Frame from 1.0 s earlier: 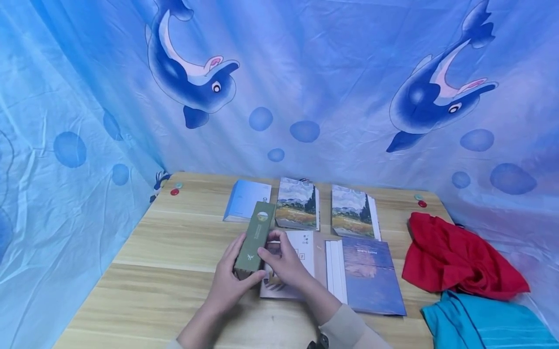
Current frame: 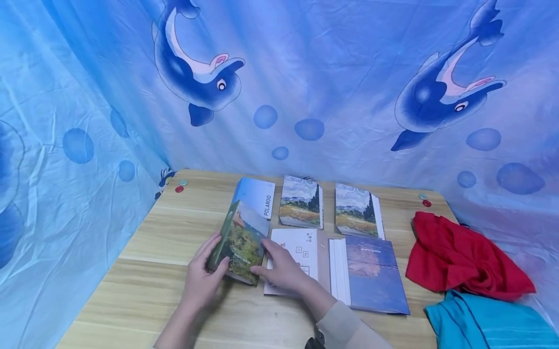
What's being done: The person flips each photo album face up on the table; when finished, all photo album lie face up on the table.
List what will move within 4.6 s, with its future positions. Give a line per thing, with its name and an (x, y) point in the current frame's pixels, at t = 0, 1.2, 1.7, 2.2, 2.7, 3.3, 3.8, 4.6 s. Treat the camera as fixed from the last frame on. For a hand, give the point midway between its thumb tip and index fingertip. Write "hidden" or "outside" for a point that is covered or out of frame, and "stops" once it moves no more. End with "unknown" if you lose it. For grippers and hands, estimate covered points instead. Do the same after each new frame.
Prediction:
left hand: (219, 248) (219, 251) (230, 250) (251, 251) (281, 263) (300, 282) stops
right hand: (248, 253) (251, 254) (272, 247) (293, 245) (310, 245) (313, 249) (312, 248) (325, 242)

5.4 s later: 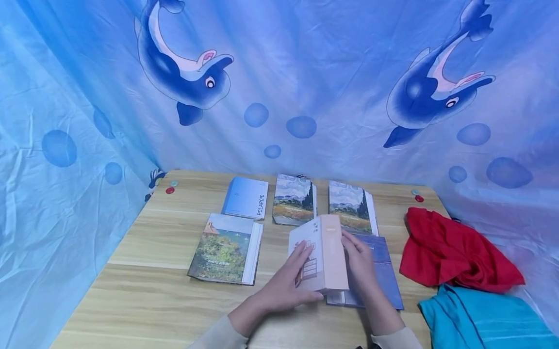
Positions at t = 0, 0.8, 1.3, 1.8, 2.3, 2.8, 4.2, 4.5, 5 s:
white and pink illustrated photo album: (318, 255) (329, 252) (322, 250) (304, 251) (293, 254) (291, 258) (286, 259) stops
left hand: (313, 270) (320, 267) (314, 263) (299, 264) (278, 262) (270, 270) (299, 257) (316, 265) (330, 278)
right hand: (337, 234) (340, 230) (328, 233) (314, 236) (303, 246) (304, 249) (331, 251) (342, 257) (358, 259)

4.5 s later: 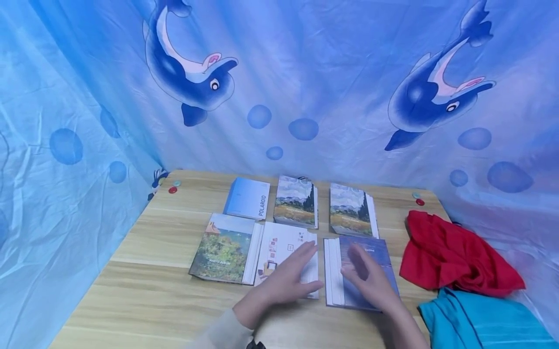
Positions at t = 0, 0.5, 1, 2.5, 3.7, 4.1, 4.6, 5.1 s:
purple-blue photo album: (362, 273) (362, 273) (362, 273) (360, 274) (365, 267) (360, 264) (351, 258) (348, 260)
left hand: (316, 266) (330, 279) (342, 284) (352, 292) (360, 289) (360, 284) (349, 275) (342, 277)
right hand: (342, 258) (358, 260) (366, 263) (383, 265) (385, 254) (375, 255) (358, 252) (353, 253)

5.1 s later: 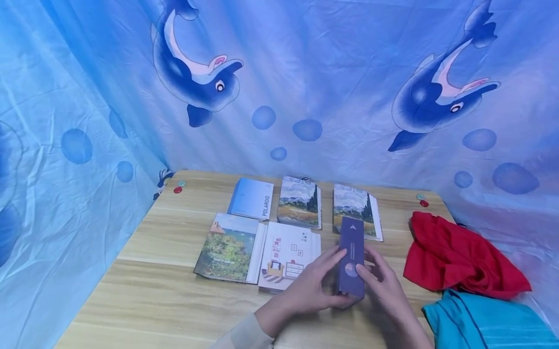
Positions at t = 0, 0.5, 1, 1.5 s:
purple-blue photo album: (351, 260) (352, 268) (354, 268) (357, 271)
right hand: (356, 253) (356, 263) (366, 269) (369, 272)

